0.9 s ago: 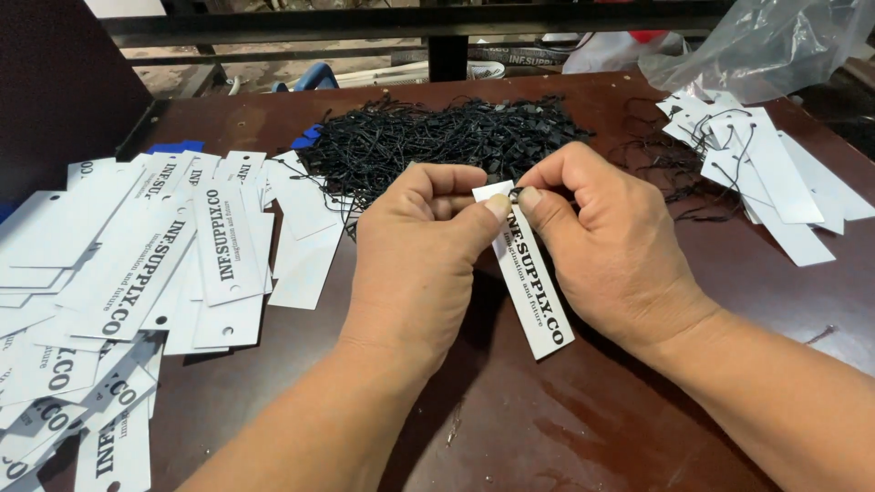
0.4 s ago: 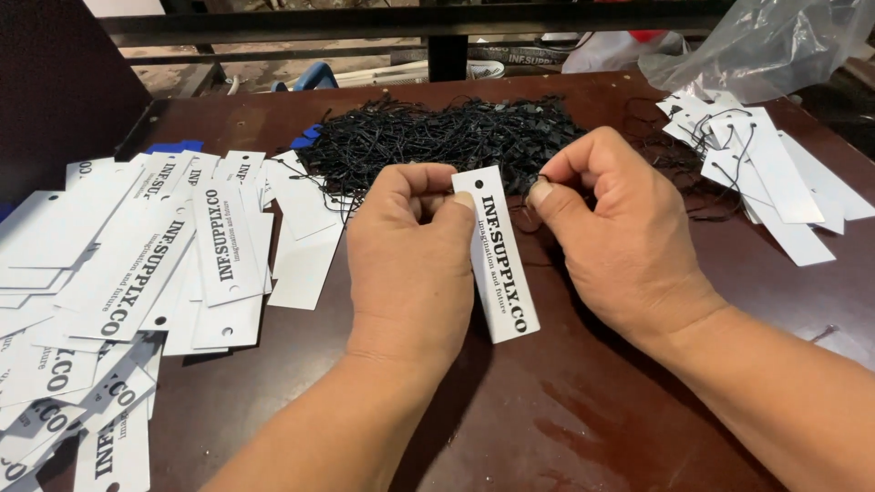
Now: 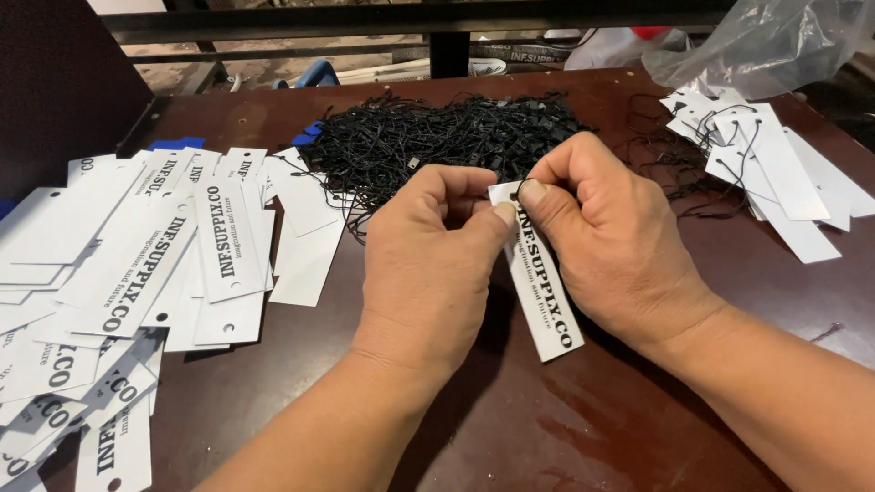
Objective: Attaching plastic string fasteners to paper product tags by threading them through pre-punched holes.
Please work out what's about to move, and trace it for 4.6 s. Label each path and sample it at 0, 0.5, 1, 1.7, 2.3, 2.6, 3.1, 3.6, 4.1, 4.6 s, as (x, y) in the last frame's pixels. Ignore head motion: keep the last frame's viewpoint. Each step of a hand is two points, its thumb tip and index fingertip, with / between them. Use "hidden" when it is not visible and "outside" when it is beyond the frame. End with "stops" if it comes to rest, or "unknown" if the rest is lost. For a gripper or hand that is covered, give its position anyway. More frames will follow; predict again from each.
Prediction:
white printed paper tag: (536, 271) (539, 276) (537, 234) (573, 244) (510, 271) (492, 263) (490, 281) (470, 266) (473, 270) (480, 274)
black string fastener: (522, 187) (514, 192) hidden hidden hidden (527, 212) (534, 182) (595, 147) (677, 94) (630, 103)
left hand: (506, 208)/(503, 187) (506, 209)/(511, 187) (493, 195)/(496, 218) (512, 197)/(509, 223) (513, 212)/(507, 207) (490, 212)/(512, 181) (518, 212)/(529, 185) (494, 201)/(500, 189) (493, 214)/(507, 201) (498, 209)/(509, 203)
right hand: (529, 186)/(535, 207) (523, 194)/(526, 213) (533, 203)/(512, 224) (530, 214)/(522, 219) (522, 201)/(517, 203) (551, 179)/(537, 181) (546, 159)/(536, 172) (599, 120)/(589, 135) (693, 74)/(688, 68) (719, 15)/(615, 71)

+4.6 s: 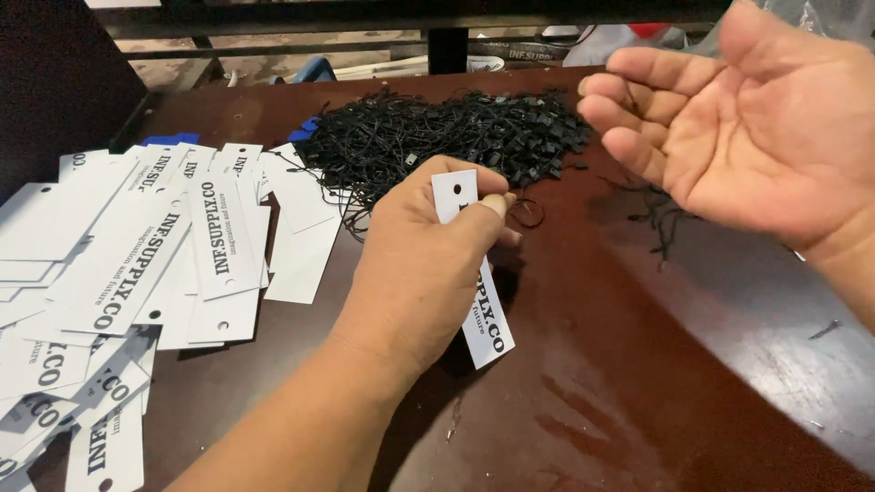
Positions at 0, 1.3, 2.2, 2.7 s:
black string fastener: (630, 98) (520, 197) (512, 207) (525, 197)
left hand: (497, 205)/(508, 199) (509, 203)/(503, 223) (500, 191)/(473, 226) (473, 176)/(522, 201)
right hand: (720, 9)/(615, 65) (525, 190)/(527, 198) (513, 219)/(511, 215) (531, 179)/(540, 204)

